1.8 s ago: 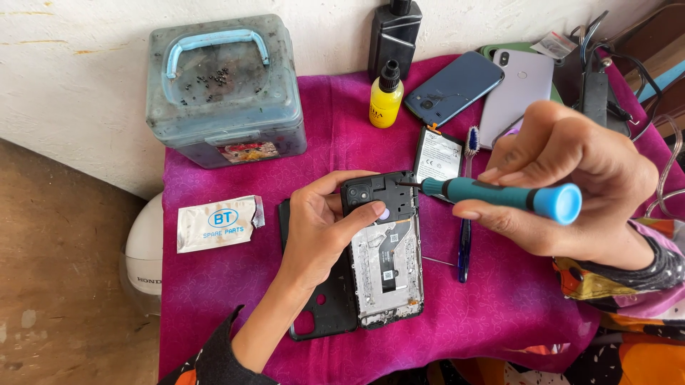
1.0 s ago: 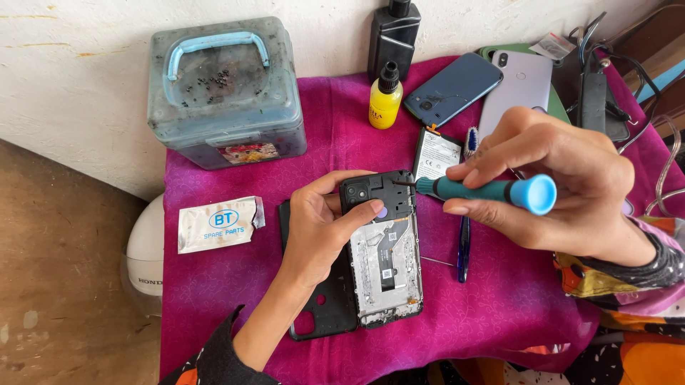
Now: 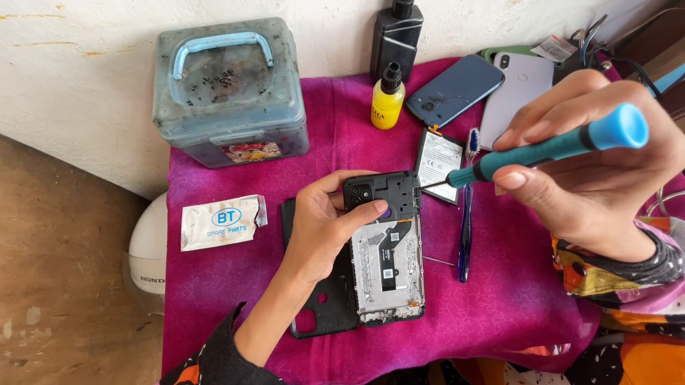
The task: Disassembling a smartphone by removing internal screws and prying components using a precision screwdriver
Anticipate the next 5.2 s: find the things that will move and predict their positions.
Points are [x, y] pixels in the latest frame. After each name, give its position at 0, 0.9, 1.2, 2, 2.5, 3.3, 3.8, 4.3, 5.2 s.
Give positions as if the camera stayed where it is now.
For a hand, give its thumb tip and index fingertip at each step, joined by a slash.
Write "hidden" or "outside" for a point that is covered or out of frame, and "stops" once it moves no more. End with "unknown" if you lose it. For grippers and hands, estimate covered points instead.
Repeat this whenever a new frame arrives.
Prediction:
blue precision screwdriver: [535, 153] [446, 172] [438, 176] [438, 176] stops
right hand: [495, 168]/[541, 140] [413, 227]/[407, 178] [409, 219]/[406, 178] [406, 220]/[407, 179] [407, 219]/[405, 178] [411, 221]/[412, 178] [411, 220]/[411, 177] [409, 220]/[410, 176] [407, 217]/[405, 176]

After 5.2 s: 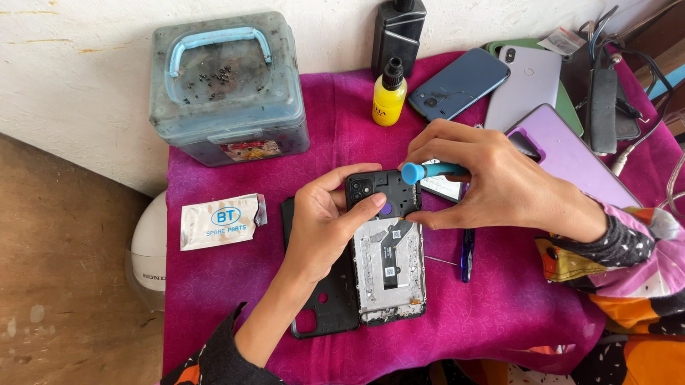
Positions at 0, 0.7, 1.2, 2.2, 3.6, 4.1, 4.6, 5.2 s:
blue precision screwdriver: [439, 170] [433, 173] [432, 171] [433, 169] [444, 158] [458, 146] [430, 135] [487, 134]
opened smartphone with exposed internals: [387, 248] [387, 249] [387, 249] [388, 249] [385, 246] [366, 235] [354, 252] [359, 256]
black plastic motherboard cover: [384, 195] [383, 194] [383, 195] [385, 196] [387, 193] [427, 196] [415, 220] [415, 220]
left hand: [384, 200]/[378, 170] [383, 200]/[378, 171] [385, 201]/[379, 171] [387, 206]/[380, 171] [358, 172]/[374, 167] [339, 168]/[341, 149] [367, 185]/[353, 158] [377, 193]/[364, 171]
right hand: [408, 217]/[406, 175] [403, 223]/[398, 173] [402, 221]/[403, 177] [403, 223]/[408, 175] [409, 218]/[415, 170] [454, 209]/[434, 177] [421, 152]/[402, 154] [481, 142]/[456, 137]

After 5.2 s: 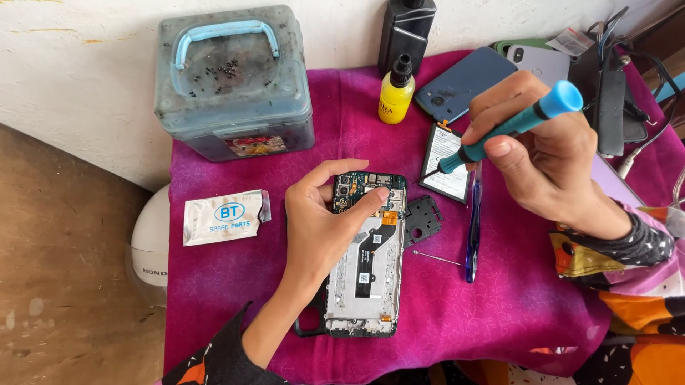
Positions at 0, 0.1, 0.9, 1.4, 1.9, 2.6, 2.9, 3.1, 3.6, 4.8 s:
blue precision screwdriver: [501, 133] [501, 136] [495, 138] [496, 138] [482, 148] [478, 154] [492, 143] [478, 138] stops
right hand: [496, 141]/[468, 136] [496, 146]/[468, 135] [488, 149]/[463, 140] [488, 147]/[465, 141] [461, 173]/[480, 120] [466, 174]/[470, 93] [473, 160]/[471, 126] [465, 153]/[458, 120] [454, 154]/[451, 117] [456, 156]/[462, 96]

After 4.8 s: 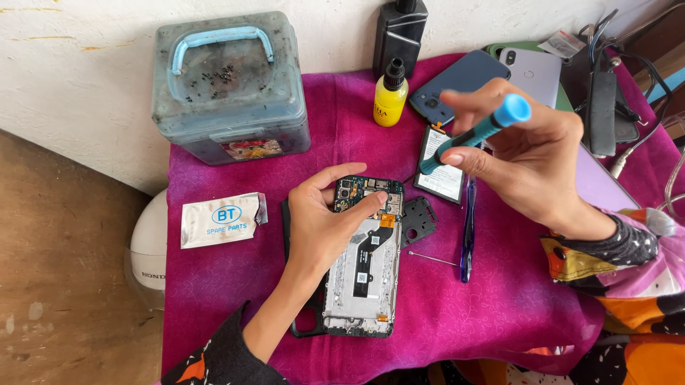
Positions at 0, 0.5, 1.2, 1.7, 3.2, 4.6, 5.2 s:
blue precision screwdriver: [466, 140] [465, 137] [469, 136] [472, 126] [442, 163] [434, 179] [433, 191]
right hand: [447, 158]/[452, 99] [444, 159]/[450, 116] [455, 140]/[462, 97] [471, 124]/[467, 94] [408, 187]/[411, 164] [428, 192]/[404, 140] [427, 182]/[440, 166]

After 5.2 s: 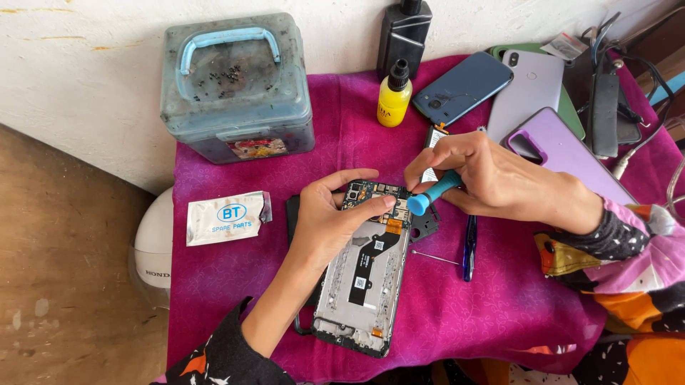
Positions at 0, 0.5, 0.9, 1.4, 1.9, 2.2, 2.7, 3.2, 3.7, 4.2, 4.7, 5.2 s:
blue precision screwdriver: [437, 190] [448, 179] [448, 177] [442, 195] [461, 199] [462, 178] [447, 175] [443, 200] [460, 205] [475, 126] [437, 163] [411, 193]
opened smartphone with exposed internals: [363, 265] [362, 270] [364, 264] [363, 268] [351, 283] [356, 271] [362, 267] [359, 268] [350, 279] [356, 272] [362, 261] [354, 266]
left hand: [393, 201]/[381, 175] [394, 205]/[384, 177] [395, 201]/[382, 173] [397, 206]/[385, 178] [396, 219]/[397, 193] [395, 210]/[389, 182] [395, 204]/[383, 175] [395, 208]/[384, 178] [397, 221]/[396, 194] [398, 215]/[389, 189] [396, 204]/[378, 172] [386, 204]/[371, 176]
right hand: [431, 181]/[443, 166] [442, 172]/[450, 152] [438, 192]/[414, 129] [429, 208]/[428, 163] [441, 216]/[464, 169] [435, 198]/[424, 141] [420, 197]/[406, 131] [427, 200]/[446, 170] [436, 221]/[463, 170] [463, 134]/[441, 135] [411, 188]/[415, 184] [413, 187]/[417, 181]

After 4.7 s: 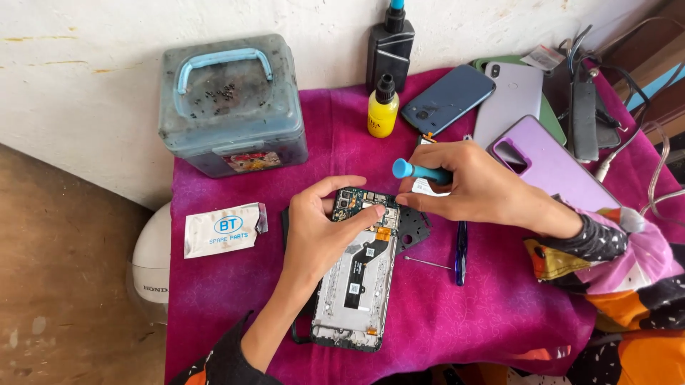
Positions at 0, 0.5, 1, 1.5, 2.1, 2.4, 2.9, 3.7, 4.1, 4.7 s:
blue precision screwdriver: [424, 172] [400, 201] [409, 201] [427, 226] [422, 177] [409, 188] [416, 186] [396, 220] [348, 261] [419, 138]
opened smartphone with exposed internals: [355, 268] [349, 274] [342, 279] [329, 296] [356, 266] [360, 263] [360, 265] [312, 253] [296, 248] [358, 278]
left hand: [386, 212]/[369, 182] [378, 212]/[363, 186] [382, 220]/[376, 193] [394, 245]/[400, 221] [382, 208]/[366, 178] [385, 208]/[371, 181] [387, 210]/[372, 184] [337, 195]/[325, 165] [317, 189]/[307, 162] [391, 231]/[380, 214]
right hand: [401, 196]/[404, 193] [402, 196]/[406, 189] [404, 204]/[403, 199] [411, 243]/[406, 250] [397, 201]/[408, 195] [401, 202]/[404, 191] [403, 206]/[408, 195] [387, 238]/[385, 229] [347, 265]/[347, 259] [406, 152]/[386, 155]

